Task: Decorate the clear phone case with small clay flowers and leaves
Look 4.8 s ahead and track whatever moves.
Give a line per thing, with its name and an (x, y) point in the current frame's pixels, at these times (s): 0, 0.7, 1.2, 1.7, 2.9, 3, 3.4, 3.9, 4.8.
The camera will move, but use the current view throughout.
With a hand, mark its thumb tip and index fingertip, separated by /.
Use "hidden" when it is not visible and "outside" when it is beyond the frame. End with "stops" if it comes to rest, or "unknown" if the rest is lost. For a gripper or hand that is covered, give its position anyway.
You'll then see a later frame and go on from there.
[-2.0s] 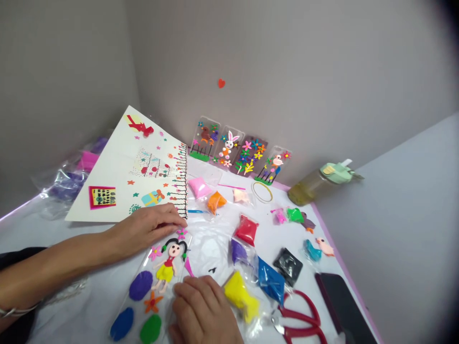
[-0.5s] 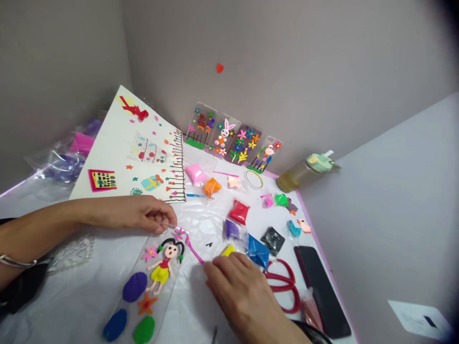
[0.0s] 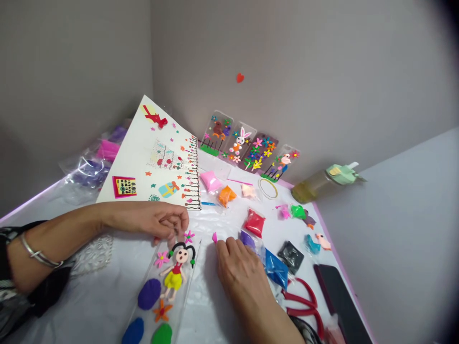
pink sculpting tool: (215, 239) (211, 250) (208, 263) (215, 250) (224, 241) (223, 239) (220, 233) (218, 234) (220, 239)
left hand: (175, 244)/(184, 235) (187, 239)/(183, 240) (188, 236)/(185, 237) (192, 230)/(189, 234) stops
right hand: (231, 253)/(215, 257) (224, 271)/(207, 273) (216, 257)/(210, 259) (228, 256)/(218, 259) (216, 235)/(202, 236) (217, 234)/(202, 232) (215, 230)/(212, 239) (215, 231)/(210, 240) (217, 235)/(213, 246)

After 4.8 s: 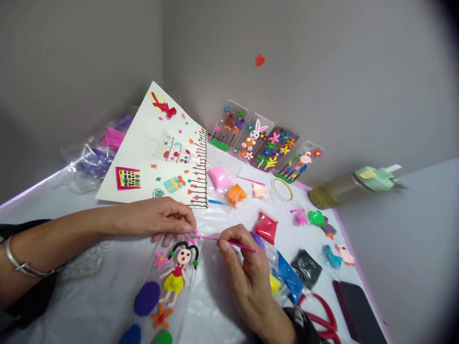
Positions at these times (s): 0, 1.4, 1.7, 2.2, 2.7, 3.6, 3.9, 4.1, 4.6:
pink sculpting tool: (227, 243) (220, 257) (218, 264) (218, 265) (217, 262) (215, 262) (223, 256) (222, 257) (219, 260)
right hand: (224, 240)/(219, 252) (216, 255)/(207, 265) (213, 259)/(202, 268) (215, 262)/(202, 270) (213, 260)/(202, 266) (212, 260)/(201, 268) (221, 255)/(213, 263) (219, 257)/(210, 265) (217, 259)/(206, 267)

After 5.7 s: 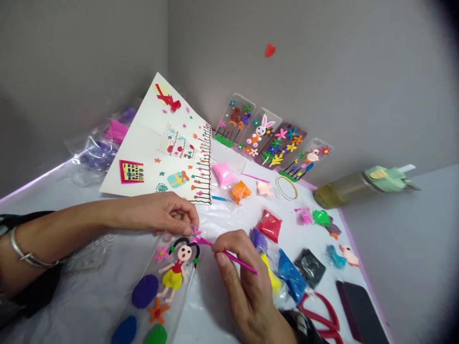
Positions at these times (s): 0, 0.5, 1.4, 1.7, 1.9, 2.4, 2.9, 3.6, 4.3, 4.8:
pink sculpting tool: (228, 255) (222, 243) (219, 239) (217, 239) (219, 241) (231, 239) (227, 240) stops
right hand: (220, 255)/(210, 260) (216, 240)/(210, 251) (213, 235)/(209, 247) (212, 235)/(208, 245) (214, 238)/(209, 250) (228, 234)/(223, 243) (227, 238)/(217, 247) (225, 241)/(215, 250) (223, 241)/(215, 250) (223, 239)/(212, 245)

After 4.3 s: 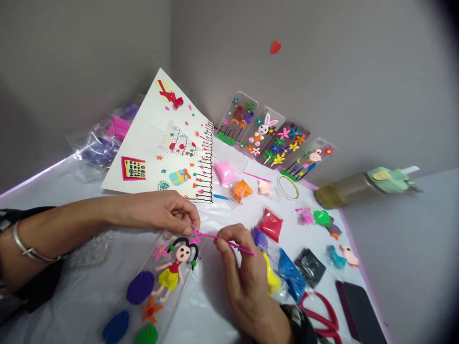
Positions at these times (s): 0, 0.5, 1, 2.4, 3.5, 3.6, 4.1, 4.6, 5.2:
clear phone case with clay girl: (156, 288) (160, 288) (161, 288) (162, 288) (162, 288) (163, 289) (164, 286) (187, 278) (199, 255)
pink sculpting tool: (226, 242) (228, 242) (219, 249) (232, 238) (219, 249) (218, 250) (258, 228) (246, 231) (280, 241)
left hand: (196, 238)/(193, 236) (198, 236)/(197, 235) (195, 238)/(196, 234) (193, 237)/(196, 235) (197, 231)/(194, 232) (197, 232)/(194, 233) (199, 231)/(196, 230) (212, 220)/(202, 218) (212, 196)/(208, 207)
right hand: (225, 239)/(217, 249) (225, 238)/(214, 244) (215, 246)/(203, 252) (229, 233)/(221, 241) (214, 243)/(204, 253) (214, 244)/(204, 254) (251, 220)/(237, 217) (222, 223)/(219, 220) (238, 216)/(238, 213)

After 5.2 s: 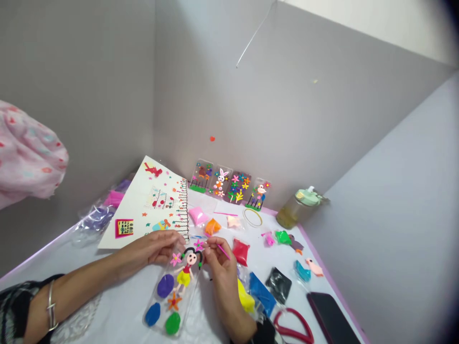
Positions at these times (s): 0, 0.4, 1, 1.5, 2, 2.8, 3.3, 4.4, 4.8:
clear phone case with clay girl: (177, 286) (182, 261) (184, 260) (178, 258) (177, 260) (170, 271) (164, 299) stops
pink sculpting tool: (221, 249) (221, 249) (215, 255) (210, 256) (209, 256) (212, 247) (199, 261) stops
bag of red clay: (240, 251) (240, 251) (240, 251) (240, 251) (240, 251) (240, 251) (237, 248) (234, 244) (227, 240)
left hand: (184, 233)/(185, 246) (178, 228)/(177, 235) (178, 230)/(179, 232) (177, 228)/(176, 234) (176, 231)/(177, 229) (178, 234)/(179, 230) (176, 233)/(174, 239) (180, 243)/(171, 252) (176, 241)/(172, 250)
right hand: (204, 244)/(206, 244) (214, 240)/(203, 244) (202, 246)/(194, 256) (193, 252)/(191, 262) (191, 253)/(192, 262) (218, 270)/(202, 249) (236, 252)/(236, 246) (238, 249)/(233, 228) (231, 247)/(223, 226)

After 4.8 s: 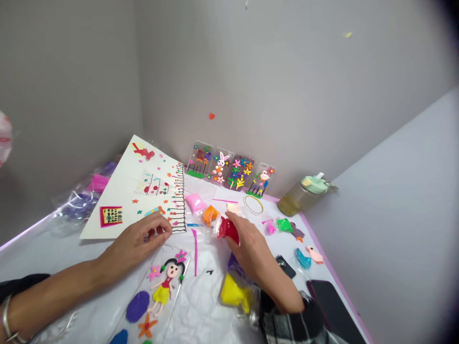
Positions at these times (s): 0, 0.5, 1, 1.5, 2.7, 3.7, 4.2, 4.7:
bag of red clay: (227, 229) (192, 252) (191, 254) (219, 227) (236, 230) stops
bag of green clay: (284, 226) (284, 226) (284, 226) (284, 226) (200, 254) (182, 260) (184, 274) (187, 265)
left hand: (171, 231)/(166, 240) (181, 250)/(175, 264) (179, 252)/(167, 261) (173, 229)/(159, 250) (179, 242)/(176, 249) (184, 277)/(170, 284) (172, 278)/(158, 289) (175, 248)/(160, 256)
right hand: (231, 236)/(222, 214) (198, 254)/(185, 234) (188, 260)/(184, 235) (226, 231)/(216, 222) (206, 264)/(192, 252) (166, 290)/(186, 293) (188, 270)/(197, 289) (168, 292)/(181, 249)

